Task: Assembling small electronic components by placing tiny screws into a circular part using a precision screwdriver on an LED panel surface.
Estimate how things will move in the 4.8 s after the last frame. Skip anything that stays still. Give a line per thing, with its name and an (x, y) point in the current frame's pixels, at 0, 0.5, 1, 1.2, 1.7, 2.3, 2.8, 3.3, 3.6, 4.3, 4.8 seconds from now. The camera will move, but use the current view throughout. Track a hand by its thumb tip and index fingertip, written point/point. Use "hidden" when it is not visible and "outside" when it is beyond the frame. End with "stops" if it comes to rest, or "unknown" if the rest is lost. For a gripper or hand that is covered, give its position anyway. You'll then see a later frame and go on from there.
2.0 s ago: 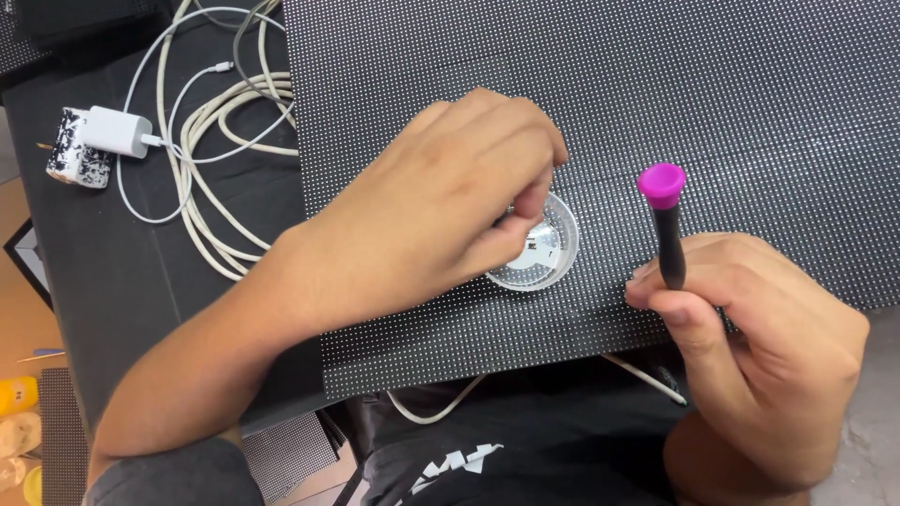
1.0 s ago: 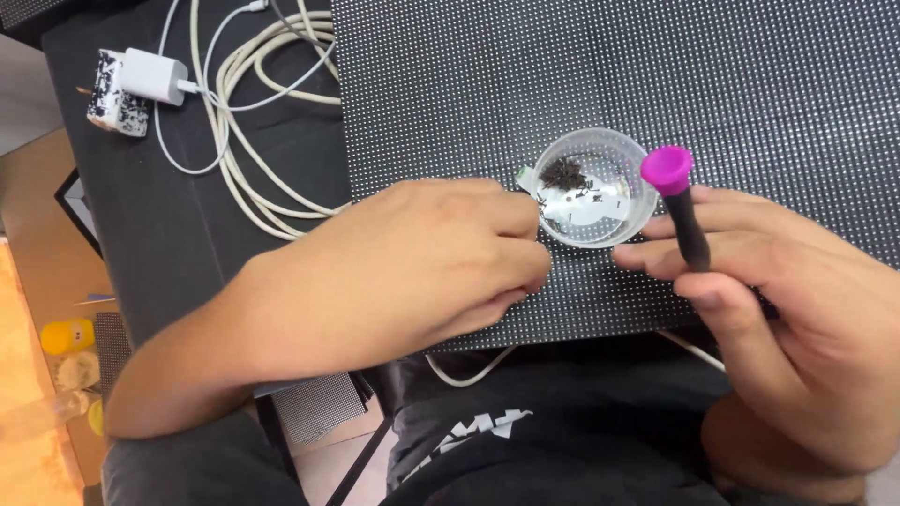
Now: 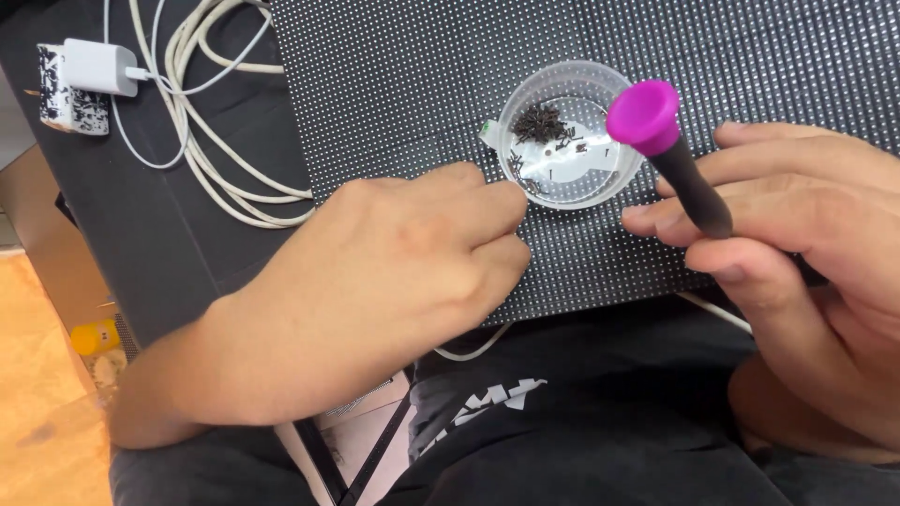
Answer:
black precision screwdriver with magenta cap: (697, 197) (700, 205) (714, 213) (724, 213) (729, 209) (740, 205) (739, 207) (724, 205) (711, 209) stops
left hand: (465, 232)/(448, 285) (484, 242)/(463, 294) (441, 247)/(450, 281) (430, 248)/(444, 280) (437, 233)/(447, 271) (463, 238)/(448, 287) (472, 237)/(469, 273) (532, 237)/(489, 270) (539, 228)/(492, 266) (540, 214)/(503, 254) (542, 216)/(501, 251)
right hand: (715, 249)/(669, 224) (721, 262)/(672, 230) (732, 257)/(678, 240) (744, 262)/(685, 237) (752, 256)/(697, 239) (759, 257)/(704, 236) (764, 261)/(709, 238) (763, 253)/(710, 232) (770, 256)/(718, 233) (759, 263)/(715, 235) (756, 263)/(709, 234)

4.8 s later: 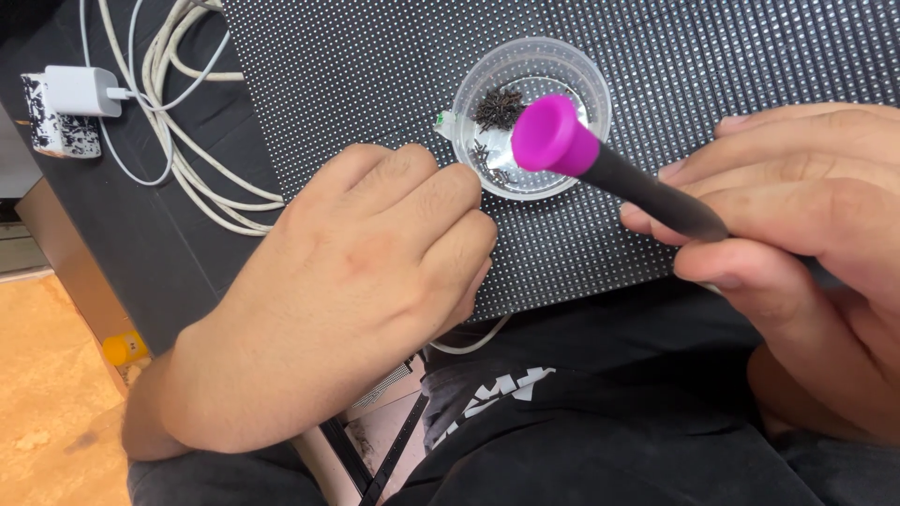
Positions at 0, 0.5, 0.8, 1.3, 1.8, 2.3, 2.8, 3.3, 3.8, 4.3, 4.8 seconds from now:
black precision screwdriver with magenta cap: (661, 201) (645, 218) (637, 227) (461, 438) hidden hidden hidden hidden hidden hidden (330, 289)
left hand: (482, 217)/(442, 257) (438, 212)/(436, 270) (418, 217)/(416, 269) unknown
right hand: (707, 255)/(663, 223) (692, 264)/(649, 230) (677, 280)/(633, 236) (499, 390)/(517, 351) (475, 339)/(466, 243) (483, 330)/(493, 270) (480, 329)/(482, 269) (472, 348)/(453, 281) (470, 337)/(454, 270) (483, 341)/(425, 265) (511, 363)/(462, 291)

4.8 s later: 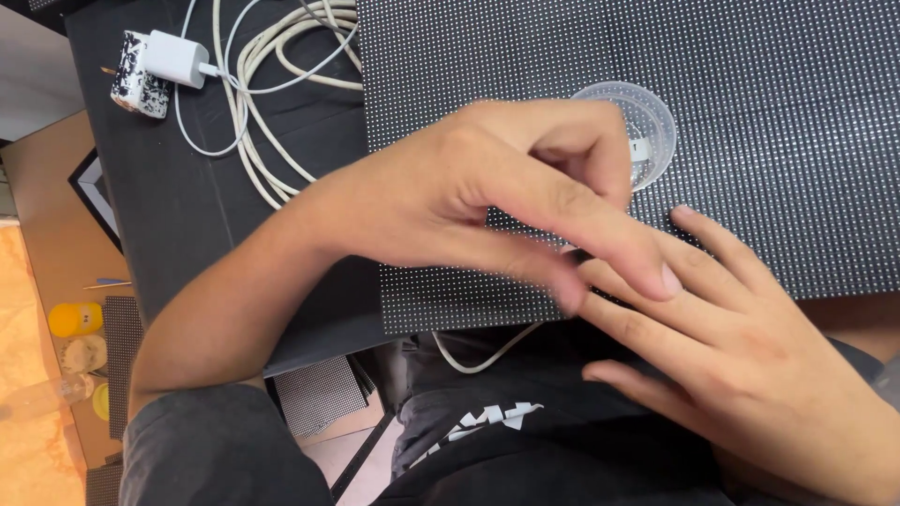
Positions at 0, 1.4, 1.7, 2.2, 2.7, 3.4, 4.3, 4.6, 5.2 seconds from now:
black precision screwdriver with magenta cap: (577, 256) hidden (570, 266) hidden hidden (554, 257) (669, 352) (669, 392) (681, 424)
left hand: (586, 292)/(657, 283) (573, 282)/(642, 317) (585, 281)/(645, 289) (581, 277)/(645, 302) (558, 288)/(628, 321) (584, 237)/(649, 222) (653, 413)/(753, 297) (642, 125)/(598, 135) (618, 107)/(598, 128)
right hand: (589, 369)/(574, 299) (601, 368)/(593, 297) (596, 367)/(591, 297) (597, 368)/(589, 297) (593, 368)/(589, 298) (586, 375)/(578, 305) (680, 376)/(674, 332) (685, 419)/(683, 367) (705, 455)/(698, 395)

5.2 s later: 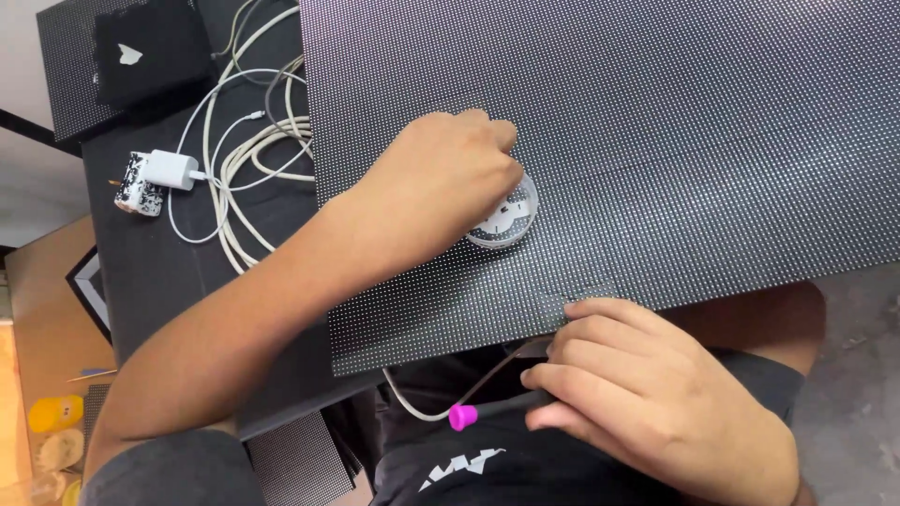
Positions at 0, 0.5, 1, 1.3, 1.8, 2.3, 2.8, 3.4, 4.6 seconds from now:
black precision screwdriver with magenta cap: (517, 403) (518, 411) (517, 414) (502, 420) (490, 423) (496, 424) (445, 493) (449, 488) (456, 431)
left hand: (490, 183)/(478, 199) (494, 189)/(481, 203) (492, 177)/(479, 169) (472, 181)/(467, 178) (465, 184)/(463, 187) (455, 182)/(452, 192) (427, 332)/(421, 338) (421, 338)/(413, 347) (419, 470)/(433, 419)
right hand: (531, 423)/(532, 382) (530, 429)/(531, 387) (527, 432)/(529, 391) (513, 438)/(515, 397) (499, 440)/(506, 400) (507, 438)/(509, 400) (453, 498)/(478, 462) (454, 493)/(479, 461) (458, 452)/(471, 418)

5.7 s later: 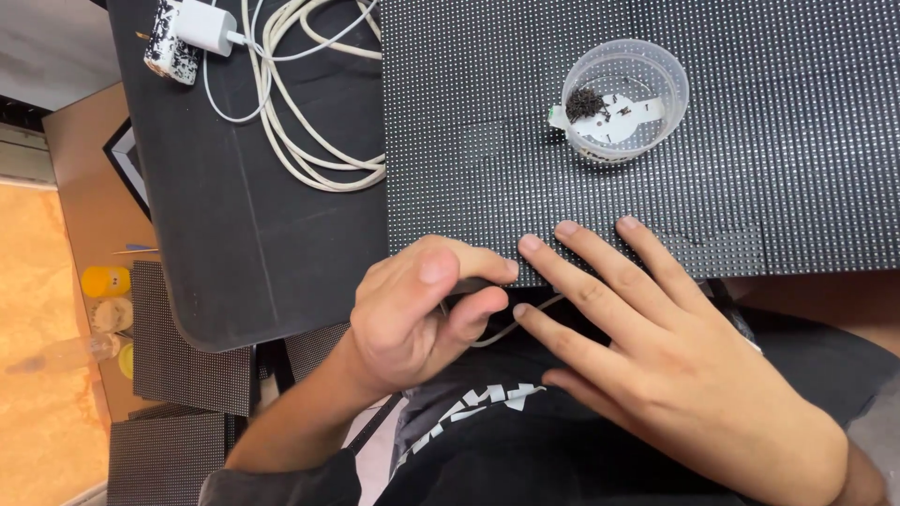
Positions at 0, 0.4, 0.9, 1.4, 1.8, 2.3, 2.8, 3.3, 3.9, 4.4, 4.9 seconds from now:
black precision screwdriver with magenta cap: (471, 285) (476, 281) hidden hidden hidden hidden hidden (355, 193) (221, 133) (352, 141) (347, 144)
left hand: (494, 302)/(455, 251) (501, 294)/(464, 244) (507, 315)/(550, 297) (516, 308)/(553, 271) (514, 297)/(553, 284) (529, 294)/(573, 277) (511, 298)/(563, 286) (397, 231)/(286, 106) (217, 87)/(279, 57) (387, 173)/(408, 128) (379, 164)/(405, 122)
right hand: (545, 371)/(522, 309) (544, 373)/(528, 311) (541, 374)/(523, 312) (544, 375)/(527, 314) (538, 378)/(526, 316) (537, 380)/(525, 318) (532, 387)/(524, 323) (513, 396)/(517, 333) (457, 362)/(477, 263) (419, 327)/(465, 188) (410, 294)/(457, 152)

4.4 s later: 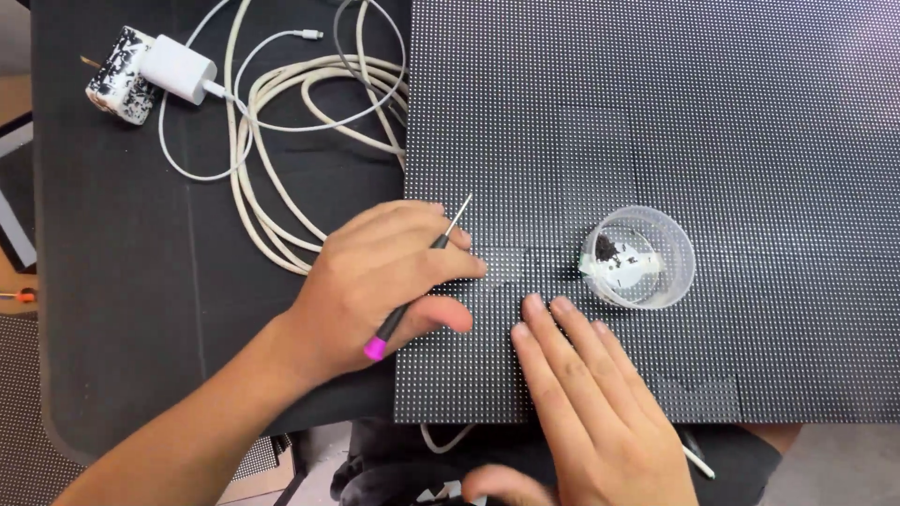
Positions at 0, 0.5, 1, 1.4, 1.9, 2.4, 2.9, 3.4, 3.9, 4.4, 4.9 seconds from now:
black precision screwdriver with magenta cap: (419, 278) (415, 281) (339, 215) (410, 202) (517, 182) (519, 202) (518, 203) (516, 201) (517, 202) stops
left hand: (466, 326)/(476, 269) (458, 315)/(478, 266) (397, 219)/(419, 203) (475, 205)/(477, 187) (560, 216)/(543, 203) (555, 226)/(536, 209) (551, 222)/(532, 213) (550, 225)/(535, 210) stops
right hand: (459, 484)/(520, 331) (442, 437)/(513, 292) (513, 466)/(534, 354) (522, 414)/(535, 347) (524, 397)/(533, 331) (552, 355)/(528, 328) (550, 347)/(525, 329) stops

